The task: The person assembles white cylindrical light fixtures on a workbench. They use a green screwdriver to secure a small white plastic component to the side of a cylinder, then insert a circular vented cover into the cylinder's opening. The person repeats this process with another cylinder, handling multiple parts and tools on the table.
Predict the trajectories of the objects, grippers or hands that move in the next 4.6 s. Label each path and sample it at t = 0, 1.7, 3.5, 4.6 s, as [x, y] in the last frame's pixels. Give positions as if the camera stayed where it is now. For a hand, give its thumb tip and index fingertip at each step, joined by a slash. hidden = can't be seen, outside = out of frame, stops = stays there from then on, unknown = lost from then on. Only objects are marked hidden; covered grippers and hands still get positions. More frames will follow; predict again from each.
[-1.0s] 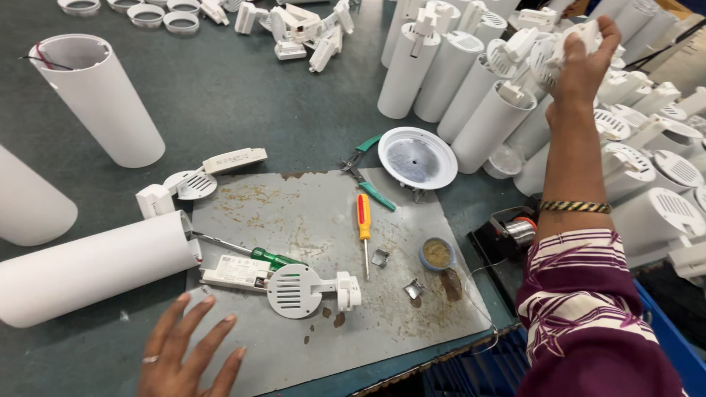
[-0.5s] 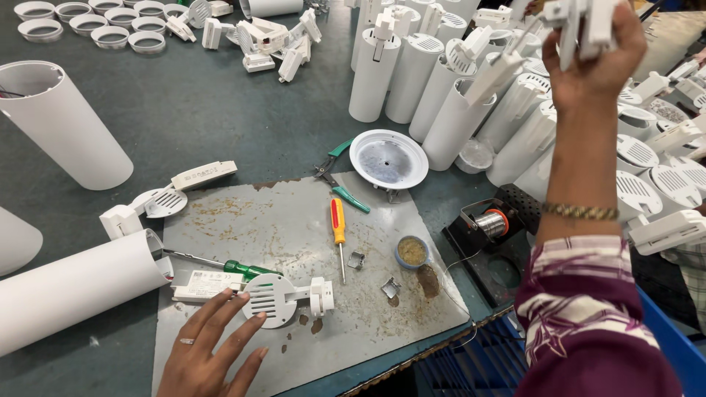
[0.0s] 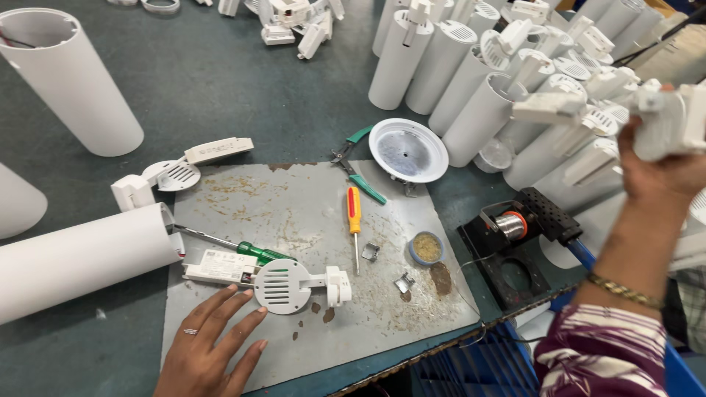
white vented cover with track adapter and wired driver: [671, 121] [583, 49] [503, 140] [503, 140]
white cylindrical light fixture with cover and adapter: [397, 62] [397, 62] [386, 55] [345, 79]
left hand: [262, 344]/[261, 316] [253, 342]/[258, 324] [301, 332]/[296, 323] [331, 99]/[310, 88]
right hand: outside/[672, 95] [615, 36]/[637, 21] [394, 0]/outside [347, 33]/[375, 13]

